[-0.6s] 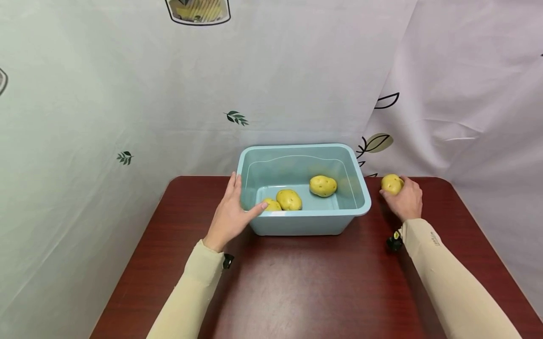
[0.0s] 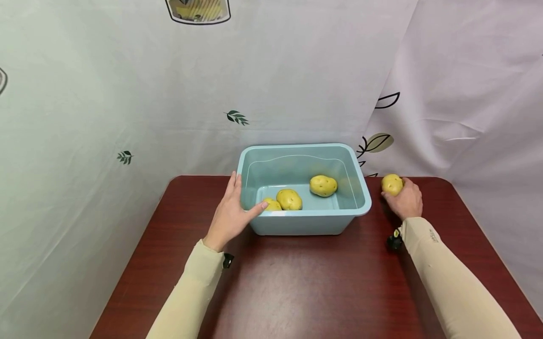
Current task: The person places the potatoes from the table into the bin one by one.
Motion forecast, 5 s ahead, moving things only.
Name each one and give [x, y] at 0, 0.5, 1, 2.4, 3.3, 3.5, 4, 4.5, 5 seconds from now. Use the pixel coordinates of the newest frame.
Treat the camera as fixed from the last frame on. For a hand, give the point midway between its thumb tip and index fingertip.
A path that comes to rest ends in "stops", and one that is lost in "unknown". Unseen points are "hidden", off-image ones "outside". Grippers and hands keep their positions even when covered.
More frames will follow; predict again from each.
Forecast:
large yellow potato: [392, 186] [393, 186] [395, 186] [395, 184] [392, 182] [391, 182] [389, 181] [387, 179] [383, 177]

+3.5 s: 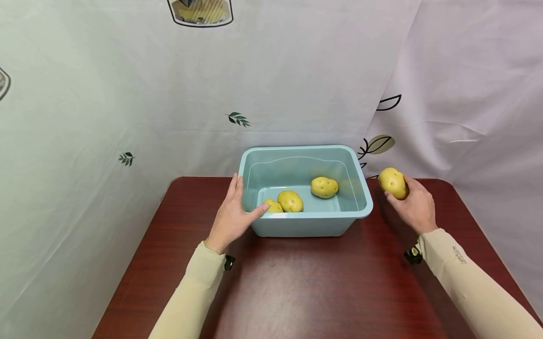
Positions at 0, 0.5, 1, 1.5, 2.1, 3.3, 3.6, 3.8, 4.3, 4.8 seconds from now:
large yellow potato: [393, 184] [390, 183] [389, 181] [385, 179] [381, 176] [358, 178] [352, 179] [349, 180] [341, 183] [336, 186]
right hand: [396, 185] [392, 185] [391, 184] [389, 182] [385, 180] [361, 181] [355, 182] [351, 183] [343, 187] [337, 191]

